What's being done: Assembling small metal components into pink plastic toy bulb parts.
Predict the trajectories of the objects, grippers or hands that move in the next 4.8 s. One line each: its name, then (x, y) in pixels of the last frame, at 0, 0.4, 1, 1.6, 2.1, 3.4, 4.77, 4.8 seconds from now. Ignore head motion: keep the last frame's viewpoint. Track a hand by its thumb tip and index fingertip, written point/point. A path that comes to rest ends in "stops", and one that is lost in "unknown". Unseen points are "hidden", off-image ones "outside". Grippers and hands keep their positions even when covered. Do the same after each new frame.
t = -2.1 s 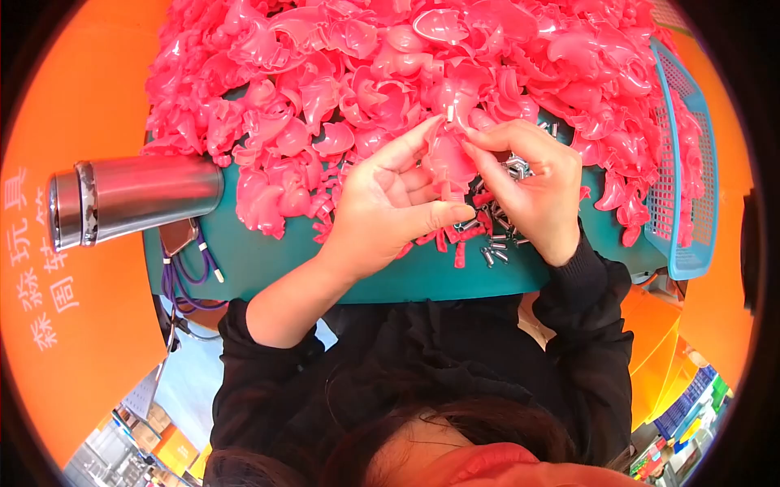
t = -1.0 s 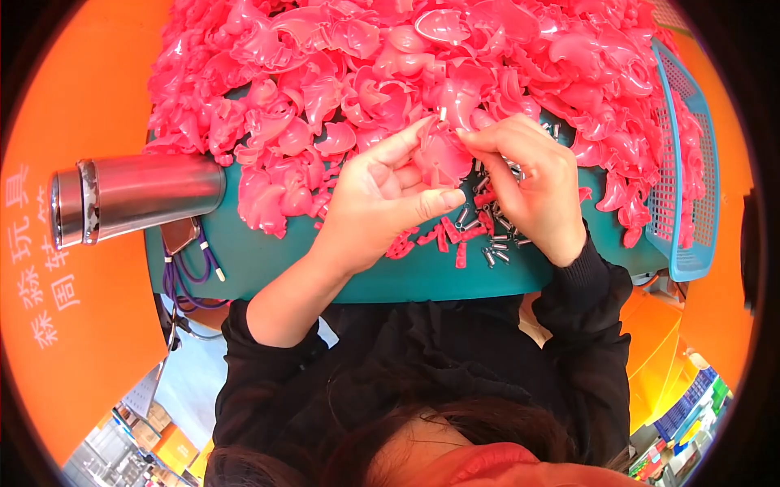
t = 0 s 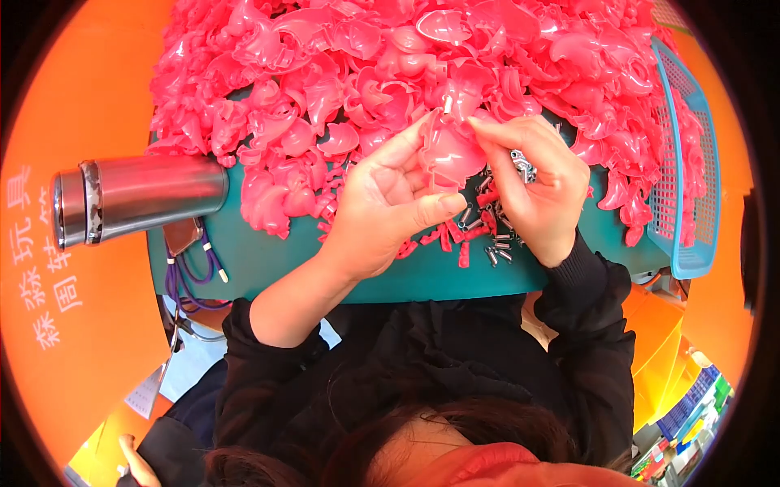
pink plastic shell half with metal clasp: (451, 153) (454, 155) (452, 161) (443, 144) (440, 149) (358, 88) (447, 157) (445, 158)
pink plastic shell half: hidden hidden hidden hidden hidden (445, 127) (462, 165) (460, 165)
left hand: (464, 205)/(436, 117) (464, 213)/(435, 111) (459, 214)/(430, 118) (454, 185)/(436, 110) (444, 192)/(424, 103) (308, 97)/(318, 56) (439, 197)/(431, 98) (441, 202)/(433, 99)
right hand: (497, 144)/(484, 124) (504, 139)/(503, 121) (494, 148)/(490, 131) (485, 167)/(467, 123) (487, 161)/(464, 117) (460, 165)/(453, 141) (477, 167)/(459, 146) (478, 172)/(459, 152)

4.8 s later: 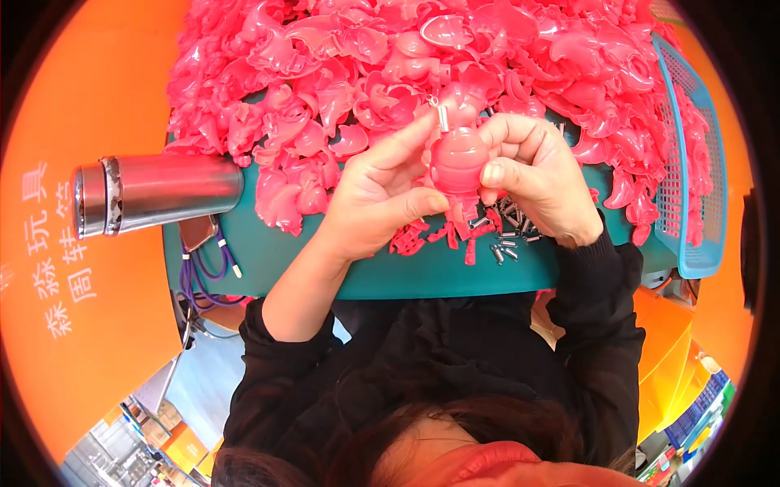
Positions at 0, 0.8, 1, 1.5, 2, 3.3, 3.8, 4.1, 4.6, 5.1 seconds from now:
pink plastic shell half with metal clasp: (447, 156) (450, 163) (445, 136) (387, 112) (419, 120) (355, 95) (382, 103) (409, 129) (418, 136) (428, 141)
pink plastic shell half: (464, 164) (465, 172) (459, 143) (570, 185) (570, 185) hidden hidden hidden hidden hidden
pink plastic shell half: hidden hidden hidden hidden hidden (460, 87) (459, 108) (470, 117) (473, 119) (466, 123)
left hand: (444, 198)/(434, 101) (452, 205)/(444, 119) (447, 165)/(425, 97) (326, 104)/(374, 92) (403, 124)/(410, 117) (366, 116)/(345, 83) (397, 126)/(370, 80) (425, 146)/(400, 89) (434, 157)/(405, 99) (439, 163)/(408, 102)
right hand: (478, 169)/(461, 151) (476, 171)/(467, 165) (462, 161)/(462, 145) (577, 93)/(579, 71) (577, 60)/(582, 24) (448, 108)/(472, 55) (472, 119)/(463, 86) (497, 114)/(476, 84) (494, 119)/(481, 85) (488, 125)/(470, 91)

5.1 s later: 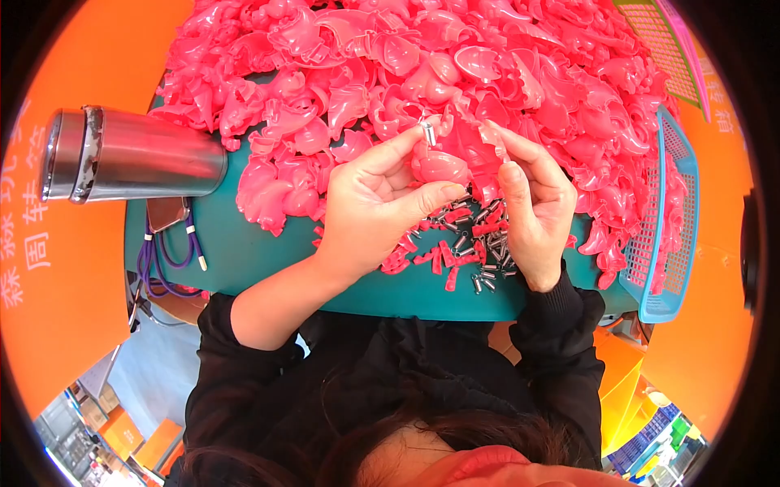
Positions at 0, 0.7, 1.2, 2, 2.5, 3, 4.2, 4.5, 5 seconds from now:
pink plastic shell half with metal clasp: (440, 166) (451, 158) (456, 141) (453, 188) (455, 187) (451, 183) (448, 162) (459, 172) (424, 136)
pink plastic shell half: (479, 156) (478, 161) (496, 180) hidden hidden hidden hidden hidden hidden
pink plastic shell half: hidden hidden hidden (472, 195) (473, 195) (469, 191) (469, 174) (476, 181) (492, 180)
left hand: (448, 190)/(426, 122) (456, 196)/(442, 111) (439, 161)/(433, 101) (450, 212)/(456, 124) (441, 217)/(462, 131) (436, 211)/(451, 130) (447, 184)/(445, 128) (438, 170)/(458, 144) (395, 126)/(424, 122)
right hand: (503, 165)/(492, 128) (503, 163)/(488, 131) (519, 154)/(524, 120) (479, 224)/(475, 204) (490, 205)/(472, 209) (485, 203)/(465, 213) (474, 190)/(476, 185) (454, 212)/(464, 201) (503, 199)/(511, 158)

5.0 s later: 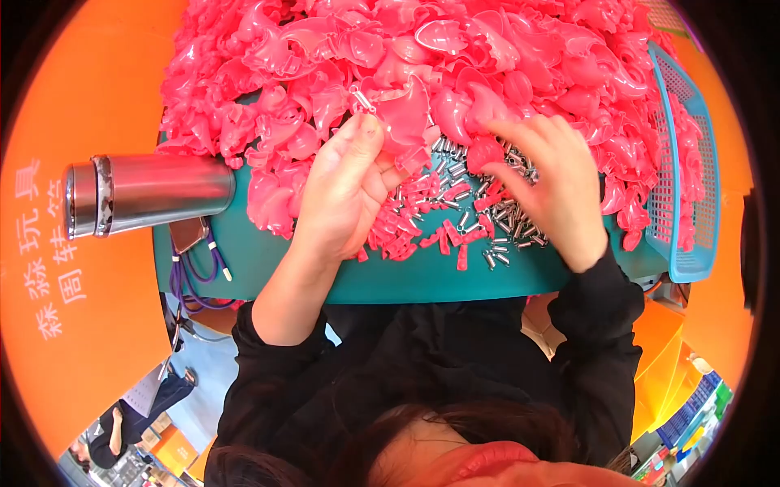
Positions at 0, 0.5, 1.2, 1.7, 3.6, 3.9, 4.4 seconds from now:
pink plastic shell half with metal clasp: (402, 122) (410, 132) (404, 137) (405, 137) (449, 160) (464, 178) (480, 191)
pink plastic shell half: (487, 112) (467, 124) (464, 127) (457, 131) (463, 163) (477, 182) (492, 196)
left hand: (369, 118)/(401, 108) (390, 129)/(406, 119) (413, 148)/(391, 102) (419, 151)/(393, 101) (449, 193)/(438, 109) (455, 223)/(455, 125) (449, 209)/(442, 171)
right hand: (502, 170)/(499, 125) (483, 128)/(477, 99) (482, 147)/(464, 97) (473, 152)/(458, 95) (463, 197)/(479, 125) (458, 230)/(476, 153) (457, 226)/(465, 153)

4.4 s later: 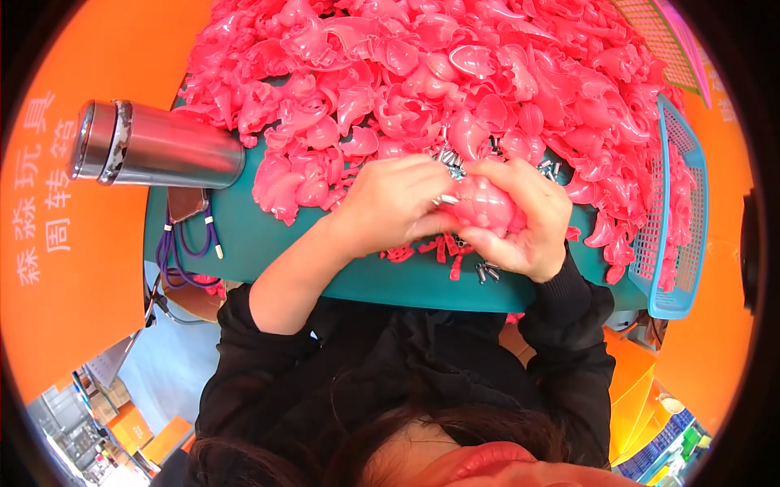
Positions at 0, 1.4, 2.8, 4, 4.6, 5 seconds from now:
pink plastic shell half: hidden (409, 133) (419, 137) (454, 210) (458, 207) (368, 68)
small metal clasp: hidden hidden (482, 161) (461, 179) (473, 167) (338, 33)
left hand: (449, 219)/(449, 182) (388, 142)/(397, 125) (416, 138)/(433, 103) (452, 192)/(465, 195) (458, 179)/(480, 181) (327, 65)/(366, 40)
right hand: (458, 234)/(476, 167) (481, 160)/(476, 116) (486, 172)/(486, 158) (474, 184)/(471, 172) (477, 174)/(473, 158) (460, 199)/(457, 185)

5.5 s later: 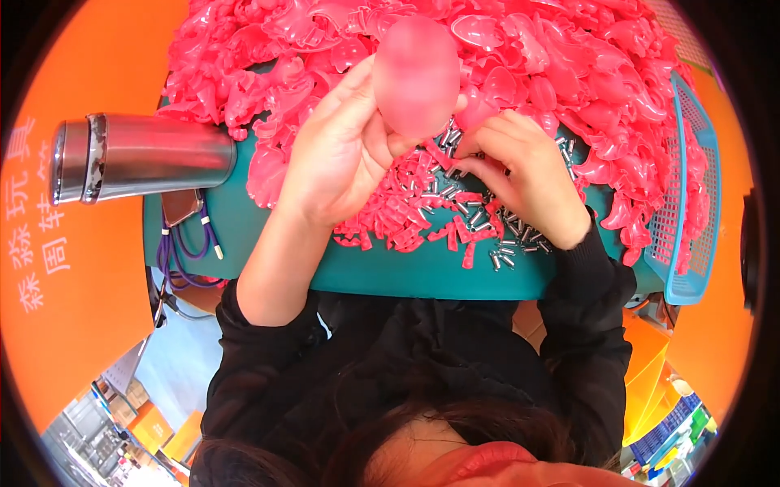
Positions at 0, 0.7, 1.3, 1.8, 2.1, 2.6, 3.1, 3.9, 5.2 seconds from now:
pink plastic shell half: (414, 75) (432, 111) (466, 150) (470, 156) (459, 152) (413, 83) (351, 51) (487, 137) (468, 153)
small metal clasp: (365, 28) (419, 63) (458, 104) (462, 108) (452, 106) (392, 35) (322, 4) (505, 107) (479, 107)
pink plastic shell half: hidden hidden hidden hidden hidden (532, 123) (534, 127) (515, 136) (488, 159)
left hand: (376, 63)/(416, 54) (411, 87)/(434, 75) (457, 132)/(477, 123) (463, 137)/(485, 126) (445, 131)/(470, 122) (370, 69)/(406, 48) (288, 49)/(328, 15) (490, 176)/(488, 85) (474, 198)/(466, 99)
right hand: (470, 171)/(471, 159) (499, 131)/(496, 117) (499, 130)/(494, 111) (499, 137)/(492, 117) (501, 148)/(475, 117) (554, 104)/(542, 59) (520, 152)/(526, 123) (499, 152)/(519, 122) (506, 172)/(465, 165)

